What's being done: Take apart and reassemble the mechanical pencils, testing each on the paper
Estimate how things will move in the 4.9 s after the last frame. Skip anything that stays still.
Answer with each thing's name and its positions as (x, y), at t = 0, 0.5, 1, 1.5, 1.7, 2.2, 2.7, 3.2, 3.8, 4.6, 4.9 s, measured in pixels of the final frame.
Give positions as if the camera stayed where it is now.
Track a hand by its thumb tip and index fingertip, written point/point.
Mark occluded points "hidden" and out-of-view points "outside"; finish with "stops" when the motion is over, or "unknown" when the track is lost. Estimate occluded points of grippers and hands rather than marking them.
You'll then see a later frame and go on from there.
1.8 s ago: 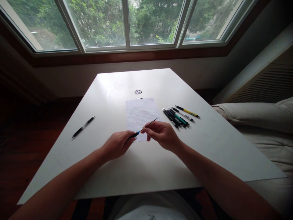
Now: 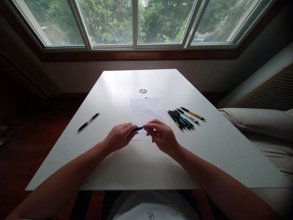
blue mechanical pencil with black grip: (134, 130) (133, 130) (136, 131) (142, 130) (155, 122) (151, 126) (149, 131) (148, 130) (148, 127) (147, 127) (145, 127)
silver cone tip of blue pencil: (133, 131) (133, 131) (133, 131) (133, 131) (133, 131) (132, 129) (136, 129) (136, 130) (135, 125) (135, 125) (132, 124)
left hand: (136, 133)/(138, 129) (136, 133)/(138, 129) (137, 135)/(139, 130) (138, 139)/(138, 124) (132, 129)/(135, 125) (133, 129)/(133, 129) (135, 131)/(135, 129) (135, 131)/(136, 130) (134, 127)/(134, 126) (134, 127)/(136, 127) (133, 126)/(134, 123)
right hand: (147, 130)/(144, 128) (151, 126)/(148, 124) (143, 133)/(143, 122) (144, 130)/(143, 128) (156, 118)/(156, 118) (149, 127)/(147, 124) (148, 133)/(143, 129) (151, 131)/(148, 131) (149, 130)/(147, 128) stops

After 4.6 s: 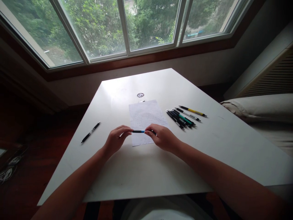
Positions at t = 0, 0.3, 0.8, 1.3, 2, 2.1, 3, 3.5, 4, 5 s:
blue mechanical pencil with black grip: (144, 132) (142, 132) (142, 133) (142, 132) (142, 134) (141, 134) (151, 134) (151, 133) (152, 133) (139, 130)
silver cone tip of blue pencil: (132, 131) (129, 131) (130, 132) (130, 132) (130, 133) (130, 133) (142, 133) (142, 136) (142, 136) hidden
left hand: (131, 134)/(133, 133) (130, 133)/(132, 129) (131, 133)/(131, 130) (131, 135)/(130, 133) (130, 135)/(130, 136) (130, 135)/(130, 136) (136, 143)/(138, 135) (136, 143)/(138, 136) (136, 143)/(138, 136) (140, 148)/(140, 143)
right hand: (146, 132)/(146, 134) (145, 133)/(145, 134) (145, 133)/(145, 134) (146, 133)/(144, 133) (145, 135)/(144, 136) (145, 134)/(144, 135) (146, 135)/(144, 134) (146, 135)/(144, 138) (146, 134)/(145, 136) (144, 136)/(137, 127)

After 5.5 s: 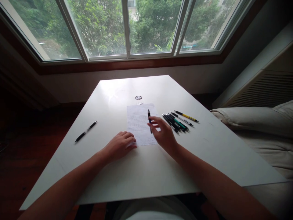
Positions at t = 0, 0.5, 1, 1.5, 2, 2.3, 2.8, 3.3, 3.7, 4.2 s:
blue mechanical pencil with black grip: (150, 121) (187, 114) (180, 115) (184, 118) stops
black and clear mechanical pencil: (86, 132) (86, 132) (87, 130) (120, 127) (139, 132) (139, 132) (139, 136) (141, 136) (143, 136) (145, 137)
left hand: (136, 146)/(136, 143) (102, 124)/(100, 121) (95, 128)/(92, 127) (119, 124)/(117, 122) (127, 132)/(128, 130) (127, 132)/(128, 133) (129, 132)/(125, 141) (130, 137)/(129, 138) (131, 138)/(131, 137) (132, 138)/(131, 141)
right hand: (152, 124)/(150, 117) (189, 114)/(187, 112) (179, 113)/(180, 112) (149, 128)/(148, 120) (146, 128)/(145, 133) (145, 128)/(146, 132) (143, 138)/(138, 133) (143, 139)/(142, 137) (143, 140)/(139, 137) (142, 140)/(140, 135)

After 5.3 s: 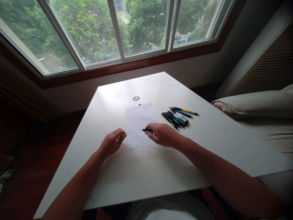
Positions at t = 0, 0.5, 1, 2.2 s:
black and clear mechanical pencil: (151, 131) (143, 144) (148, 147) (143, 142)
silver cone tip of black pencil: (125, 134) (133, 142) (134, 147) (134, 150)
left hand: (125, 136)/(126, 137) (132, 143)/(133, 143) (132, 147)/(135, 146) (133, 146)/(134, 144)
right hand: (147, 134)/(145, 131) (138, 144)/(136, 144) (145, 148)/(144, 150) (140, 145)/(139, 143)

